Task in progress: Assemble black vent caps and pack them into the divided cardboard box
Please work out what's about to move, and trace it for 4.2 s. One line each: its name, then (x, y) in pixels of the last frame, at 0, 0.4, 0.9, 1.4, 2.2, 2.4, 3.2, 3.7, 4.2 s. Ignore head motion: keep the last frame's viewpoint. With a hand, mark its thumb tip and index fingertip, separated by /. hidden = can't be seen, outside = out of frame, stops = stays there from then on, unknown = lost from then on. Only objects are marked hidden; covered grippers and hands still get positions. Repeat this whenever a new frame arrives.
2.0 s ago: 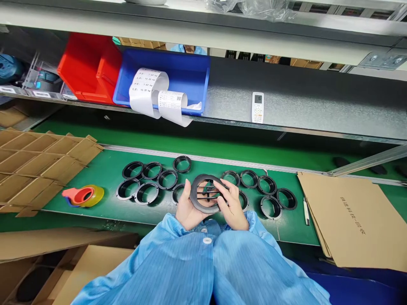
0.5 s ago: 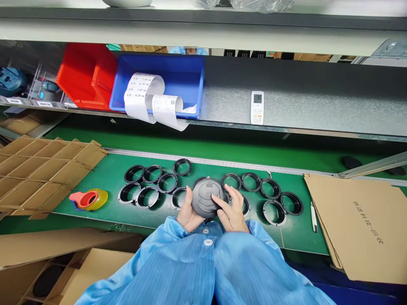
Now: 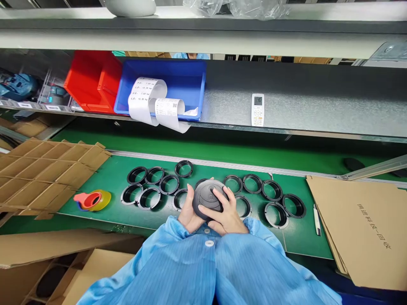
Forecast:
left hand: (193, 184)/(212, 180) (193, 183)/(213, 179) (195, 184)/(214, 181) (188, 184)/(203, 175) (192, 186)/(207, 179) (193, 186)/(209, 180) (191, 185)/(206, 179) (197, 186)/(213, 184) (197, 186)/(215, 185)
right hand: (205, 223)/(199, 209) (206, 219)/(203, 201) (206, 222)/(202, 205) (210, 222)/(206, 207) (207, 221)/(205, 202) (204, 221)/(202, 201) (221, 208)/(216, 193) (219, 199)/(211, 196) (231, 195)/(218, 193)

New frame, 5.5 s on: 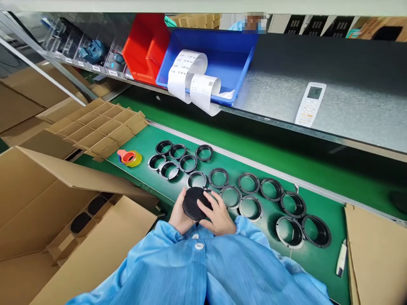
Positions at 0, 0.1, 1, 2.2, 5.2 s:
black round louvered vent cap: (196, 203) (195, 204) (204, 153) (143, 196) hidden
black plastic ring: (204, 153) (204, 153) (197, 153) (118, 200) hidden
left hand: (188, 190)/(201, 193) (190, 190)/(201, 194) (152, 198)/(160, 198) (136, 198)/(137, 187) unknown
right hand: (198, 226)/(198, 203) (193, 224)/(195, 199) (197, 158)/(206, 145) (155, 202)/(140, 180) (135, 192)/(137, 184)

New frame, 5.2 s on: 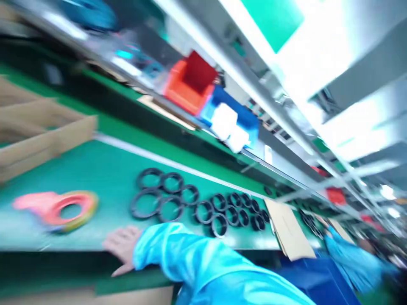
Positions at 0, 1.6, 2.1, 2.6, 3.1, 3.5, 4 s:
black round louvered vent cap: hidden (281, 186) (276, 185) (274, 178) (294, 186) (300, 198) (301, 200)
right hand: (111, 275)/(106, 258) (266, 207)/(265, 211) (272, 188)/(270, 188) (265, 185)/(264, 187) (283, 198)/(276, 196) (282, 198)/(270, 200) (284, 199)/(272, 202)

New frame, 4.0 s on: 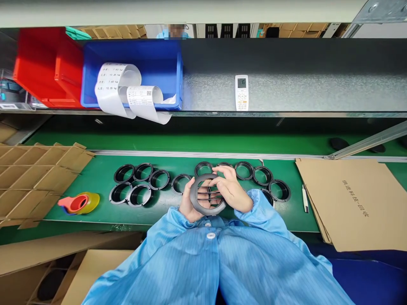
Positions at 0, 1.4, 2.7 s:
black round louvered vent cap: (209, 195) (283, 181) hidden
left hand: (195, 177)/(215, 184) (213, 182)/(216, 186) (220, 198)/(215, 190)
right hand: (218, 183)/(210, 187) (268, 186)/(286, 176) unknown

